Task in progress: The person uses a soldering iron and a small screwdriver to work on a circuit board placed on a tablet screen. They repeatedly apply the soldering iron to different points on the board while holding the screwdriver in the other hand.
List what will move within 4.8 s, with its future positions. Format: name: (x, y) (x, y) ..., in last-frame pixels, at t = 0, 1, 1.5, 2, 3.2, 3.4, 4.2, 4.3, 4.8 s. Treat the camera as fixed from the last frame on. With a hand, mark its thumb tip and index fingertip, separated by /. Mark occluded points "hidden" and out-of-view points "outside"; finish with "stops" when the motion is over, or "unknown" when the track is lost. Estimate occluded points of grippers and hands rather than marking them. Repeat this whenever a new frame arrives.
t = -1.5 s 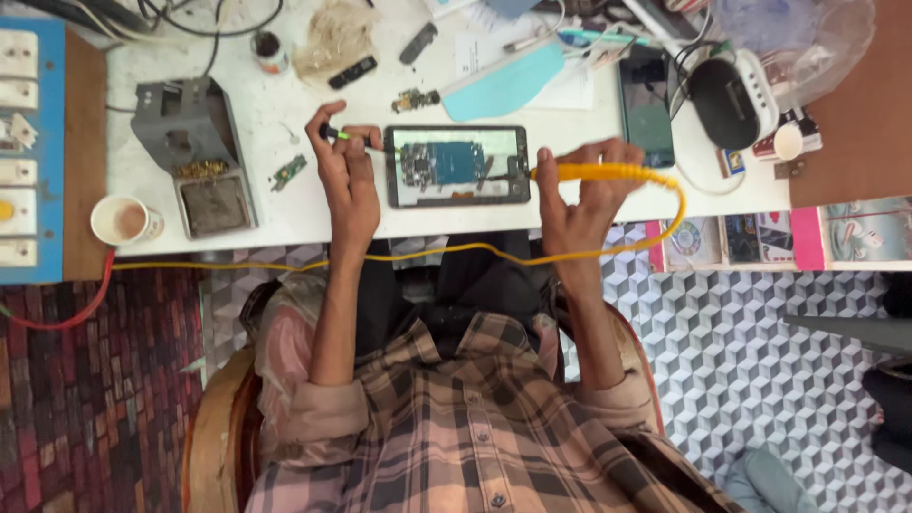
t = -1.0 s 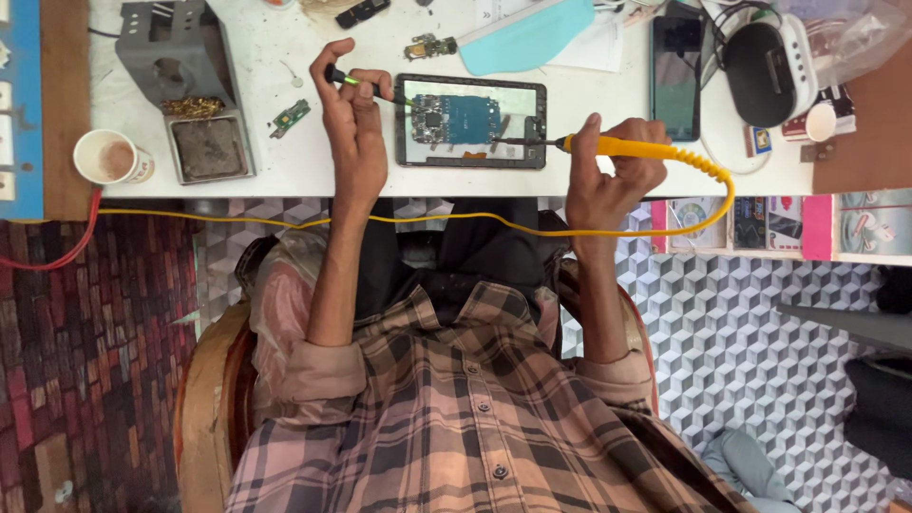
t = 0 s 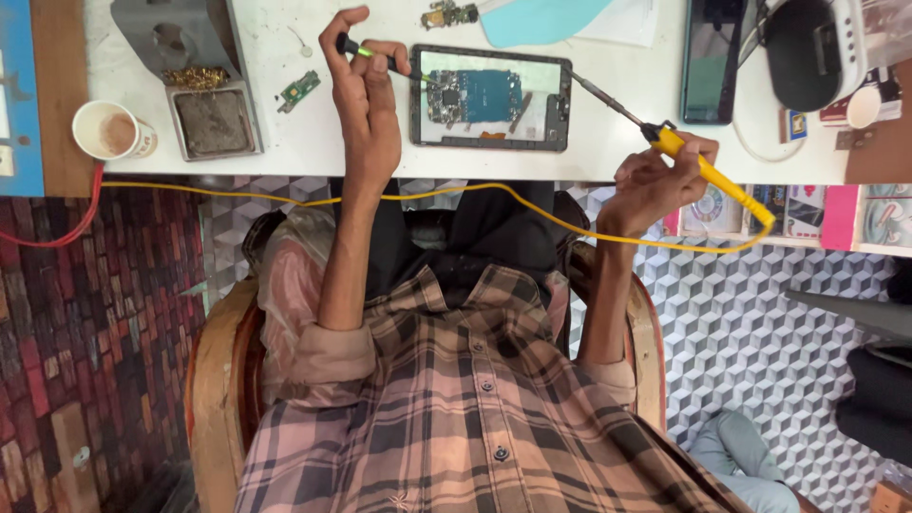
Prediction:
yellow soldering iron: (673, 145) (650, 121) (594, 118) (589, 112) (581, 113) (578, 113) (584, 114) (581, 116) (575, 115)
left hand: (377, 60)/(367, 22) (388, 50)/(382, 34) (386, 53)/(381, 33) (384, 57)/(381, 29) (383, 63)/(378, 27) (384, 63)/(377, 27) (379, 63)/(371, 22) (380, 62)/(367, 15) (381, 62)/(354, 14)
right hand: (705, 140)/(678, 144) (695, 109)/(659, 116) (622, 111)/(599, 109) (619, 95)/(589, 101) (610, 102)/(581, 105) (605, 101)/(580, 105) (611, 105)/(589, 107) (606, 106)/(585, 107) (599, 98)/(582, 111)

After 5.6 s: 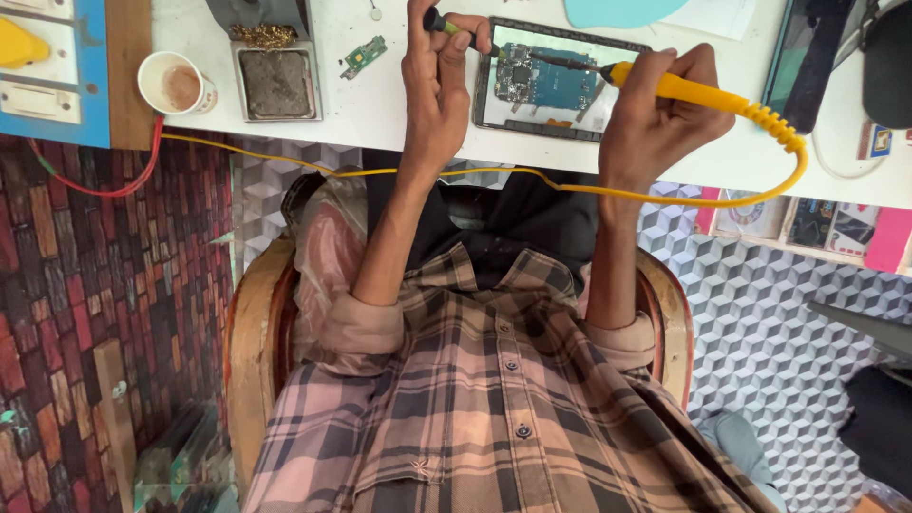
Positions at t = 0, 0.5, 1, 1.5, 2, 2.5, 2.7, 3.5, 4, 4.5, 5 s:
yellow soldering iron: (644, 81) (654, 83) (670, 107) (644, 121) (638, 127) (642, 115) (645, 116) (643, 122) (661, 118) (648, 89) (643, 109)
small black and green screwdriver: (462, 33) (459, 29) (468, 24) (472, 16) (474, 24) (473, 9) (472, 12) (473, 14) (482, 27) stops
left hand: (459, 37)/outside (461, 29)/outside (471, 22)/outside (478, 7)/outside (471, 14)/outside (474, 15)/outside (472, 13)/outside (473, 17)/outside (488, 17)/outside stops
right hand: (669, 46)/(659, 101) (684, 59)/(659, 93) (706, 102)/(671, 97) (673, 113)/(647, 114) (671, 113)/(644, 114) (670, 107)/(643, 111) (673, 106)/(644, 109) (668, 112)/(641, 115) (648, 87)/(650, 126) (619, 70)/(626, 80) (630, 93)/(626, 99)

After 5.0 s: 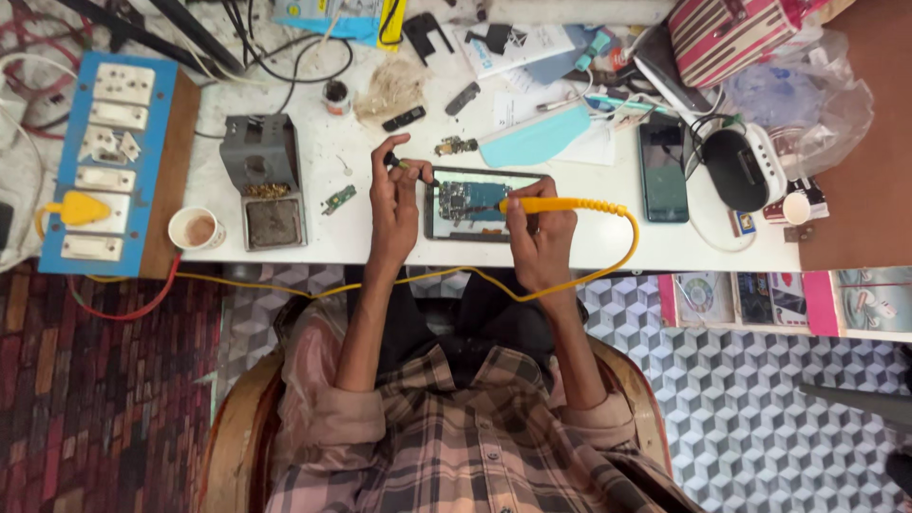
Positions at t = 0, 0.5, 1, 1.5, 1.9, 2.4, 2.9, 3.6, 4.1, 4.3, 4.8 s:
yellow soldering iron: (527, 205) (518, 212) (540, 210) (566, 225) (547, 231) (546, 226) (549, 226) (546, 229) (534, 223) (537, 221) (543, 222)
left hand: (413, 163)/(409, 136) (416, 162)/(411, 140) (415, 165)/(410, 139) (412, 166)/(404, 136) (411, 169)/(403, 139) (409, 168)/(397, 138) (408, 172)/(395, 140) (410, 169)/(386, 137) (415, 172)/(390, 137) (413, 170)/(391, 135) (415, 170)/(400, 138)
right hand: (515, 197)/(515, 201) (494, 186)/(510, 218) (540, 186)/(539, 208) (586, 212)/(571, 227) (563, 218)/(557, 228) (564, 213)/(557, 225) (566, 215)/(556, 223) (559, 214)/(559, 229) (523, 199)/(538, 228) (544, 202)/(545, 224) (544, 203)/(548, 223)

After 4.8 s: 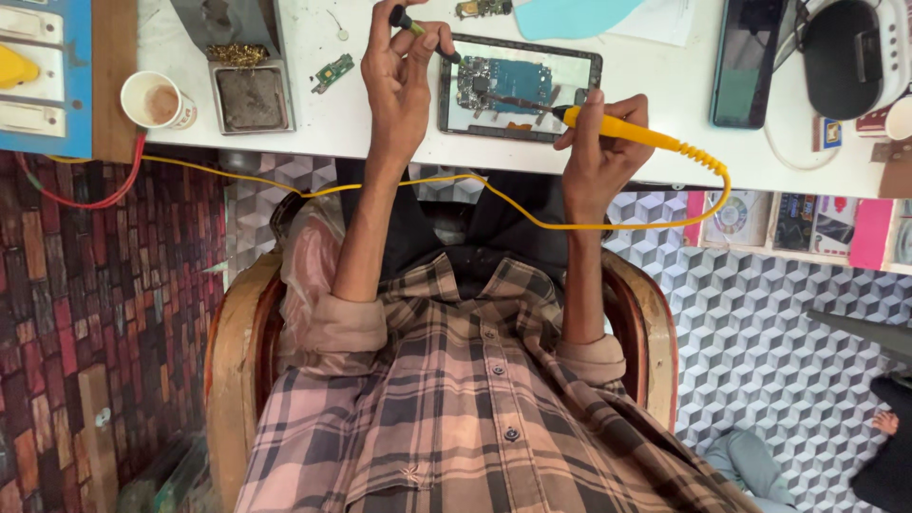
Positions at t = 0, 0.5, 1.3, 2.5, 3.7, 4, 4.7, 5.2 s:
yellow soldering iron: (591, 121) (645, 96) (603, 102) stops
left hand: (430, 35)/outside (414, 34)/outside (410, 35)/outside (407, 37)/(405, 15) (415, 32)/(414, 6) (414, 26)/(413, 1) (412, 29)/(415, 3) (414, 31)/(418, 11)
right hand: (596, 95)/(597, 122) (663, 98)/(649, 88) (627, 84)/(606, 97) (630, 86)/(607, 100) (642, 83)/(615, 97) stops

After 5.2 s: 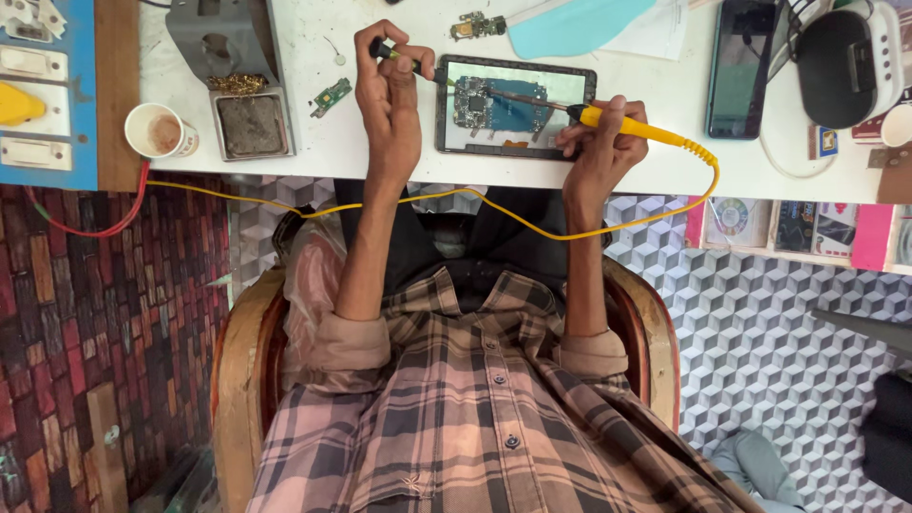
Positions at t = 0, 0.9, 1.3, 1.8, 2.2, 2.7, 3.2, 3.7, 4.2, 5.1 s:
left hand: (403, 60)/(407, 41) (405, 59)/(407, 40) (403, 62)/(404, 41) (399, 60)/(400, 42) (397, 58)/(398, 36) (399, 59)/(400, 36) (398, 58)/(396, 35) (397, 57)/(396, 32) (395, 55)/(397, 33) (399, 57)/(393, 25)

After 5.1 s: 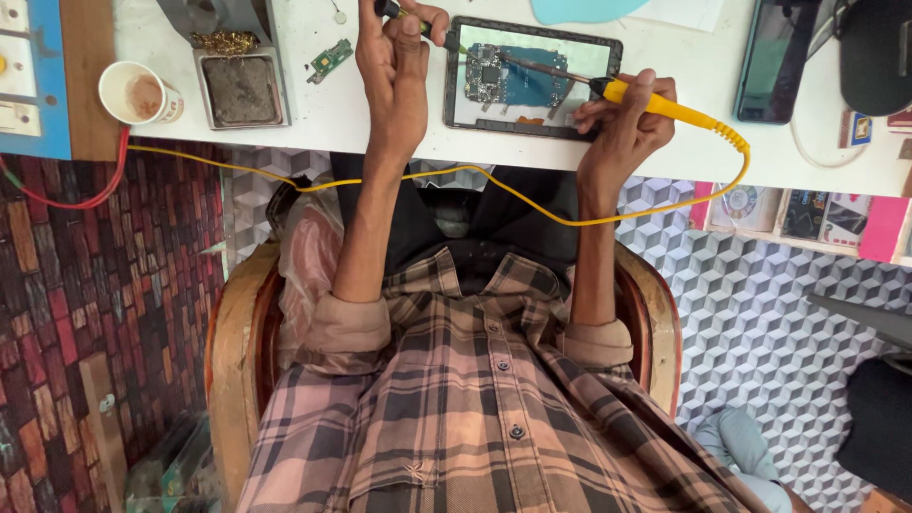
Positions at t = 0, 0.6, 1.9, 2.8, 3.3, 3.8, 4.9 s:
yellow soldering iron: (621, 93) (627, 95) (623, 53) (618, 30) (585, 103) (635, 108) (681, 115)
small black and green screwdriver: (418, 23) (422, 25) (438, 32) (438, 34) (439, 35) (433, 35) (422, 21)
left hand: (413, 20)/outside (414, 19)/outside (418, 17)/(435, 25) (420, 24)/(439, 26) (422, 21)/(438, 30) (414, 26)/(428, 35) (406, 18)/outside
right hand: (651, 81)/(623, 87) (658, 80)/(628, 90) (601, 23)/(608, 50) (587, 11)/(590, 38) (561, 62)/(565, 79) (665, 97)/(633, 103) (721, 104)/(686, 113)

